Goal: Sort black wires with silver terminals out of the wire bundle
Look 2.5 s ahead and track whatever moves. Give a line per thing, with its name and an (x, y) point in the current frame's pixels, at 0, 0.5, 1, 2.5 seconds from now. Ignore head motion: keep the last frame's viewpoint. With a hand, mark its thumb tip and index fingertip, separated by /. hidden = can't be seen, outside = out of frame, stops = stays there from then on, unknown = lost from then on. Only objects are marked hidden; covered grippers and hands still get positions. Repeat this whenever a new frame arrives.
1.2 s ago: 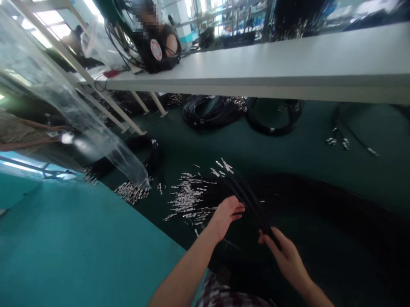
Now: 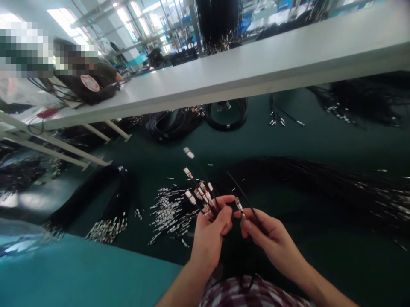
bunch of black wires with silver terminals: (208, 203) (210, 205) (209, 207) (201, 194)
single black wire with silver terminals: (251, 213) (247, 223) (245, 228) (231, 222)
left hand: (229, 205)/(231, 202) (236, 211)/(235, 214) (239, 213)/(237, 217) (213, 188)/(222, 187)
right hand: (244, 219)/(236, 216) (239, 231)/(242, 250) (236, 238)/(233, 247) (236, 255)/(240, 262)

